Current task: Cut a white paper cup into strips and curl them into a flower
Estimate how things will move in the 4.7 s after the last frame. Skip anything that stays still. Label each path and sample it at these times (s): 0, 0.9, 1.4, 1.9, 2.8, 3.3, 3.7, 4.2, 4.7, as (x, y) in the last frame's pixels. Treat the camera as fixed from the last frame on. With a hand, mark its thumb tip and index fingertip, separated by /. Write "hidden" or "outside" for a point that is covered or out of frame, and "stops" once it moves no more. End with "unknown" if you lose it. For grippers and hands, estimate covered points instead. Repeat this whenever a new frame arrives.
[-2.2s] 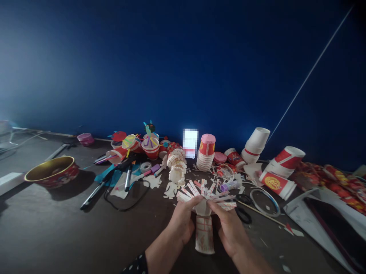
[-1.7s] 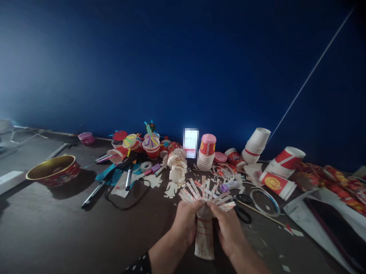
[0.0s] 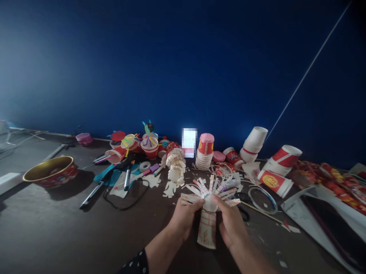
white paper cup cut into strips: (209, 205) (205, 199) (206, 198) (204, 198) (190, 183) (210, 219) (206, 221) (197, 224) (195, 221)
left hand: (207, 199)/(204, 197) (202, 193)/(198, 192) (204, 198)/(201, 188) (203, 199)/(199, 188) (193, 192)/(197, 189) (213, 244)/(214, 227) outside/(217, 228) (229, 264)/(220, 238) (222, 266)/(217, 243)
right hand: (212, 194)/(211, 188) (210, 195)/(208, 186) (212, 195)/(209, 189) (208, 199)/(206, 196) (221, 188)/(219, 187) (229, 184)/(230, 183) (220, 205)/(217, 198) (201, 202)/(195, 200) (197, 204)/(199, 182)

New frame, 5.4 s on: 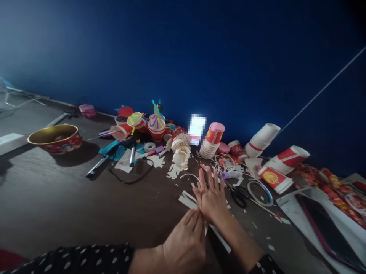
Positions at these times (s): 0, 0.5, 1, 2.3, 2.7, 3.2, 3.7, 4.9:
white paper cup cut into strips: (193, 204) (203, 205) (192, 206) (207, 207) (207, 206) (202, 197) (203, 201) (206, 212)
left hand: (217, 261)/(208, 222) outside/(205, 222) unknown
right hand: (196, 187)/(201, 169) (211, 180)/(221, 164) (188, 184)/(195, 165) (214, 164)/(212, 166) (218, 172)/(213, 164) (200, 235)/(201, 201) (200, 231)/(198, 204) (235, 206)/(227, 187)

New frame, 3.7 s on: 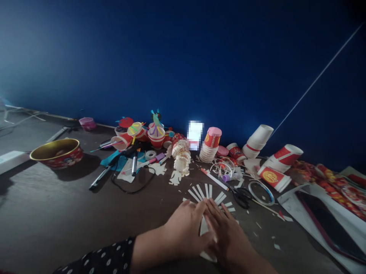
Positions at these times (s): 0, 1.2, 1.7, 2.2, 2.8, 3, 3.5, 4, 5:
white paper cup cut into strips: (206, 205) (210, 216) (209, 213) (212, 211) (209, 213) (210, 211) (213, 210) stops
left hand: (215, 239)/(210, 211) (216, 187)/(215, 176) (235, 226)/(233, 195) (236, 221)/(229, 185) (233, 217)/(233, 192) (234, 218)/(234, 192) (237, 218)/(233, 188) (240, 225)/(235, 192) (245, 235)/(239, 200)
right hand: (206, 237)/(201, 209) (238, 208)/(228, 190) (254, 201)/(250, 188) (251, 202)/(247, 187) (257, 200)/(251, 185) (254, 201)/(249, 186) (252, 203)/(248, 187) (249, 200)/(245, 186) (249, 200)/(245, 187)

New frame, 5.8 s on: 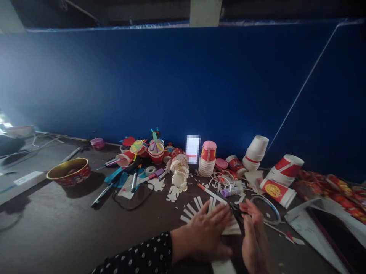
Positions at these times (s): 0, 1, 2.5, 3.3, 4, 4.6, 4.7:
white paper cup cut into strips: (213, 227) (210, 220) (205, 226) (207, 221) (208, 225) stops
left hand: (239, 258)/(233, 212) outside/(220, 229) outside/(205, 231) (207, 272)/(208, 220) outside/(214, 233) stops
right hand: (248, 216)/(245, 202) (207, 259)/(207, 219) (206, 244)/(206, 219) (208, 252)/(209, 218) (216, 260)/(210, 223) (216, 263)/(209, 234) (214, 264)/(209, 235)

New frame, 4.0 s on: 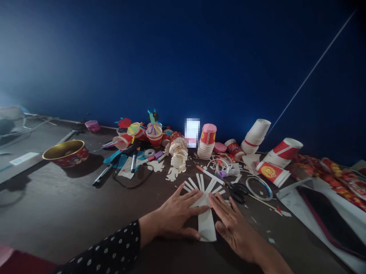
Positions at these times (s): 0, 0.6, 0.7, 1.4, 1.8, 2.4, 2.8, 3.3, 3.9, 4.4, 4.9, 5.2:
left hand: (201, 243)/(211, 207) (201, 243)/(210, 208) (202, 243)/(210, 208) (199, 241)/(203, 211) (198, 237)/(201, 206) (200, 225)/(201, 207) (203, 228)/(204, 194) (206, 232)/(206, 193) (207, 235)/(207, 194) (206, 233)/(207, 193) (205, 236)/(208, 193) (199, 235)/(207, 201)
right hand: (212, 228)/(207, 199) (211, 230)/(206, 207) (209, 231)/(205, 209) (210, 221)/(205, 210) (207, 226)/(203, 206) (207, 217)/(203, 206) (205, 222)/(202, 197) (204, 223)/(203, 195) (203, 224)/(203, 195) (208, 215)/(207, 194) (207, 219)/(203, 200) (208, 217)/(203, 200)

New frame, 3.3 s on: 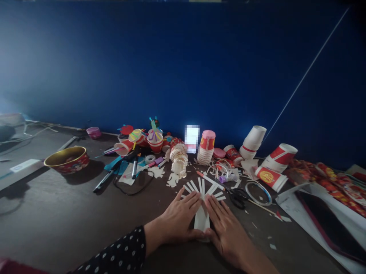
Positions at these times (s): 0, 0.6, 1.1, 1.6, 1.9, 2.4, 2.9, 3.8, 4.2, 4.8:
left hand: (208, 240)/(206, 200) (208, 243)/(207, 200) (208, 241)/(208, 199) (207, 244)/(209, 199) (201, 243)/(208, 208) (199, 218)/(202, 202) (200, 209)/(199, 202) (192, 191)/(196, 184) (188, 191)/(194, 192) (203, 202)/(198, 201)
right hand: (205, 230)/(203, 202) (204, 232)/(203, 201) (209, 222)/(208, 200) (208, 226)/(203, 207) (209, 225)/(203, 207) (208, 223)/(207, 203) (206, 219)/(211, 226) (223, 196)/(222, 201) (223, 198)/(221, 203) (225, 196)/(223, 201)

